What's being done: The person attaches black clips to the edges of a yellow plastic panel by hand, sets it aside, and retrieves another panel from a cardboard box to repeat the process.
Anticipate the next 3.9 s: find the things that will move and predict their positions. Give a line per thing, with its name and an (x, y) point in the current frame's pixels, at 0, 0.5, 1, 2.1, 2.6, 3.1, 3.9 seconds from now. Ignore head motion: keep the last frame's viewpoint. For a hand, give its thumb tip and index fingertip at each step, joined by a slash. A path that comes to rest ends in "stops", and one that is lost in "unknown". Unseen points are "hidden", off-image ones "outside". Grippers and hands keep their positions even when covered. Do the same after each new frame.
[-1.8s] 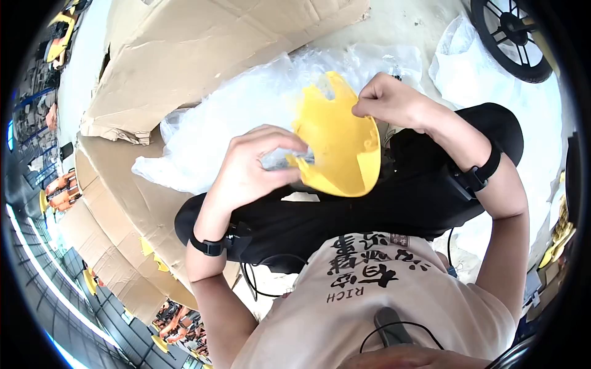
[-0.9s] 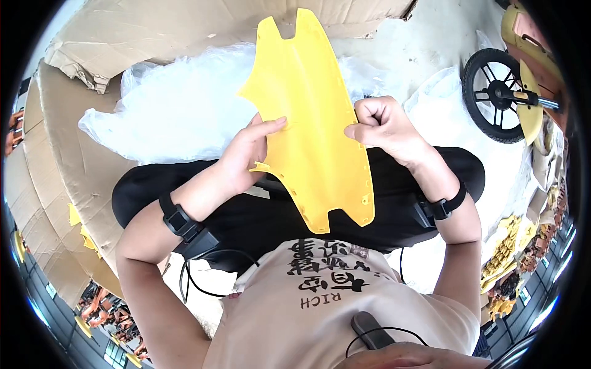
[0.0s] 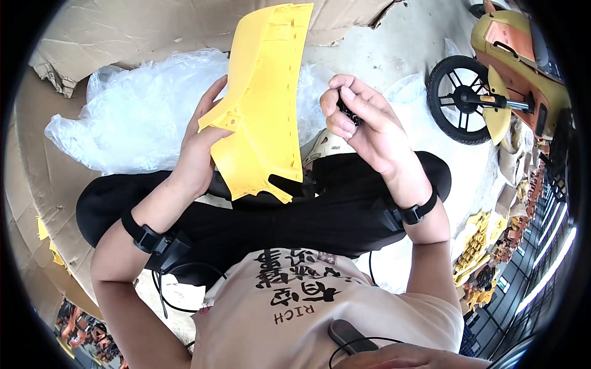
yellow plastic panel: (262, 106) (265, 108) (266, 110) (281, 107) (279, 109) (281, 114) (282, 124)
handful of black clips: (349, 113) (345, 132) hidden hidden hidden hidden (358, 120)
small black clip: hidden hidden (324, 102) (348, 86) (341, 87) stops
left hand: (233, 121)/(227, 78) (240, 116)/(240, 90) (237, 132)/(240, 81) (255, 128)/(239, 80) (256, 135)/(244, 81) (252, 140)/(253, 81) (254, 145)/(262, 85)
right hand: (352, 87)/(331, 85) (337, 102)/(304, 89) (332, 101)/(311, 92) (364, 84)/(346, 87) (351, 86)/(342, 92) (343, 90)/(337, 95) (355, 82)/(335, 102)

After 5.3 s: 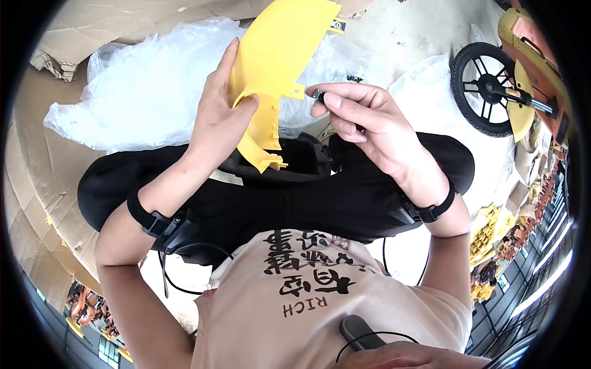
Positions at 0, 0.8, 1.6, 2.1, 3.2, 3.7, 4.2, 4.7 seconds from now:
yellow plastic panel: (272, 69) (287, 69) (292, 79) (298, 86) (267, 97) (270, 103) (276, 114) (278, 125)
handful of black clips: (360, 128) hidden hidden hidden hidden hidden hidden (334, 123)
small black clip: (338, 26) (357, 37) (361, 58) (368, 52) (261, 44) (254, 35) (263, 42) (269, 50)
small black clip: (319, 95) (311, 112) (301, 121) (302, 119) hidden hidden hidden hidden
small black clip: hidden hidden hidden hidden hidden (313, 108) (309, 112) (297, 132)
left hand: (252, 95)/(238, 43) (258, 98)/(243, 33) (265, 106)/(259, 42) (276, 114)/(267, 55) (249, 91)/(254, 83) (248, 81)/(260, 85) (253, 87)/(267, 92) (259, 95)/(271, 103)
right hand: (333, 93)/(312, 91) (321, 109)/(309, 120) (313, 117)/(304, 129) (313, 119)/(295, 130) (327, 101)/(298, 91) (325, 107)/(301, 101) (322, 113)/(312, 115) (305, 132)/(299, 128)

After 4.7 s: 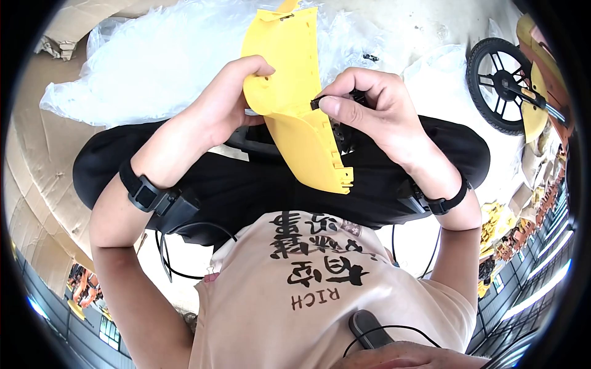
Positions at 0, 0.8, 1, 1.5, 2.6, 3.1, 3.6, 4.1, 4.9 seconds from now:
yellow plastic panel: (292, 97) (287, 104) (287, 103) (293, 106) (282, 76) (278, 68) (270, 63) (267, 61) (263, 59)
handful of black clips: (358, 97) (341, 118) (342, 115) (333, 114) (382, 98) hidden hidden hidden hidden
small black clip: (286, 17) (283, 33) (284, 33) (291, 29) outside outside (213, 7) (210, 6) (206, 5)
small black clip: hidden (304, 10) (305, 11) (315, 4) hidden hidden outside hidden hidden
small black clip: (316, 103) (293, 122) (295, 119) (298, 127) (286, 77) (283, 68) (270, 60) (265, 58) (260, 54)
small black clip: hidden hidden hidden hidden (355, 70) (363, 76) (361, 81) (360, 83) (355, 79)
left hand: (273, 63)/(285, 73) (277, 75)/(288, 83) (268, 74)/(285, 84) (272, 71)/(289, 80) (252, 43)/(272, 51) (247, 38)/(266, 43) (233, 47)/(253, 51) (230, 44)/(251, 48) (226, 44)/(246, 50)
right hand: (325, 104)/(318, 100) (301, 125)/(311, 124) (302, 122)/(311, 121) (309, 124)/(297, 120) (372, 54)/(328, 58) (376, 69)/(362, 66) (373, 79)/(364, 79) (369, 82)/(364, 84) (366, 75)/(359, 79)

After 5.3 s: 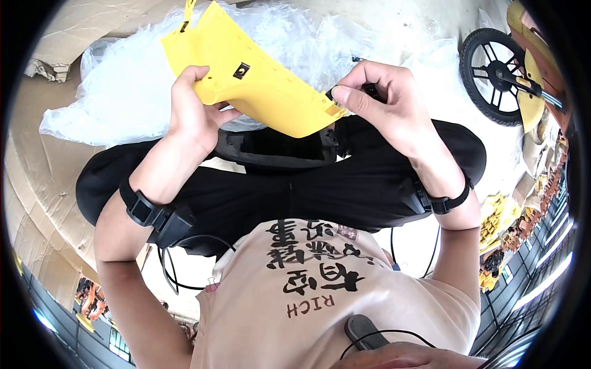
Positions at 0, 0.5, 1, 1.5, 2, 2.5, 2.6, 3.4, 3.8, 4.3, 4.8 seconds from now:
yellow plastic panel: (246, 74) (242, 76) (242, 77) (242, 74) (232, 72) (240, 90) (232, 104) (23, 209) hidden hidden hidden
handful of black clips: (371, 90) (363, 96) (355, 103) hidden hidden hidden hidden hidden hidden (366, 73) hidden
small black clip: hidden hidden hidden hidden hidden (189, 13) (158, 23) hidden hidden hidden hidden
small black clip: (241, 70) (238, 74) (237, 75) (235, 73) (239, 80) (271, 85) (262, 96) (16, 198) hidden hidden hidden
small black clip: (331, 94) (324, 105) (316, 110) (323, 108) (311, 117) (328, 137) (332, 142) hidden hidden hidden hidden
left hand: (207, 65)/(226, 65) (207, 63)/(223, 64) (204, 61)/(217, 61) (210, 59)/(228, 58) (203, 60)/(221, 60) (202, 81)/(212, 71) (180, 101)/(195, 82) (27, 224)/(22, 214) (18, 162)/(22, 159) unknown
right hand: (339, 92)/(337, 93) (331, 101)/(332, 104) (324, 107)/(329, 111) (333, 101)/(329, 106) (320, 108)/(312, 112) (320, 118)/(315, 115) (369, 59)/(354, 51) (364, 55)/(346, 37) (358, 52)/(344, 37) (357, 31)/(335, 45) (358, 55)/(334, 56)

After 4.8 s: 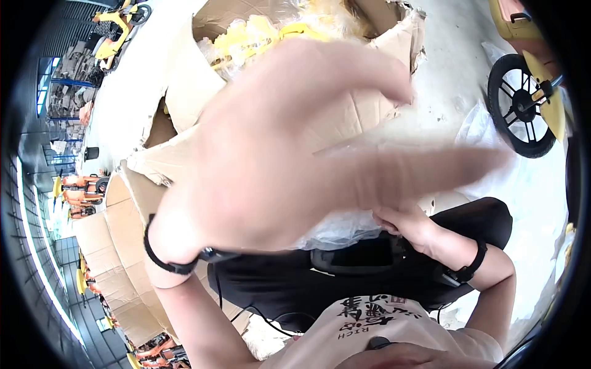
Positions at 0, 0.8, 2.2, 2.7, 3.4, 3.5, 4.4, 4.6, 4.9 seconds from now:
handful of black clips: hidden hidden hidden (399, 198) hidden hidden (425, 184) (428, 188) (428, 187)
plastic bag of yellow panels: hidden (254, 37) (259, 32) outside (388, 273) (372, 257) (368, 218) stops
yellow plastic panel: hidden hidden hidden hidden (385, 236) (370, 226) (346, 188) (344, 188) (347, 196)
left hand: (396, 165)/(452, 112) (252, 29)/(223, 28) (263, 35)/(245, 33) outside (325, 316)/(321, 293) (330, 289)/(327, 267) (333, 218)/(328, 203) (328, 219)/(329, 213) (334, 222)/(332, 217)
right hand: (375, 206)/(365, 209) (370, 178)/(361, 182) (374, 165)/(366, 169) (391, 179)/(381, 181) (464, 141)/(460, 130) (465, 139)/(461, 132) (423, 165)/(416, 162) stops

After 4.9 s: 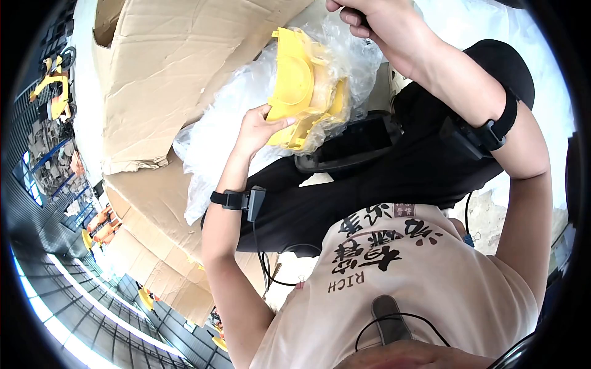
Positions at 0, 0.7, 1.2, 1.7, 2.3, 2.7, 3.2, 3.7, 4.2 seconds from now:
handful of black clips: (360, 18) hidden hidden hidden hidden (329, 77) hidden hidden hidden
yellow plastic panel: (293, 81) (306, 90) (286, 111) (240, 75) (254, 92) (273, 95) (276, 96) (285, 99) (287, 99)
small black clip: hidden hidden hidden hidden hidden (304, 65) (301, 39) stops
left hand: (291, 115)/(289, 111) (310, 163)/(301, 145) (220, 96)/(260, 81) (310, 125)/(282, 84) (237, 129)/(216, 85) (251, 116)/(246, 83) (250, 120)/(250, 84) (255, 123)/(254, 82) (266, 126)/(253, 80)
right hand: outside (327, 72)/(352, 75) (306, 70)/(322, 78) (298, 68)/(295, 76) (311, 157)/(287, 166) (306, 43)/(291, 72) (308, 36)/(290, 41) (308, 27)/(299, 33) (310, 31)/(306, 37)

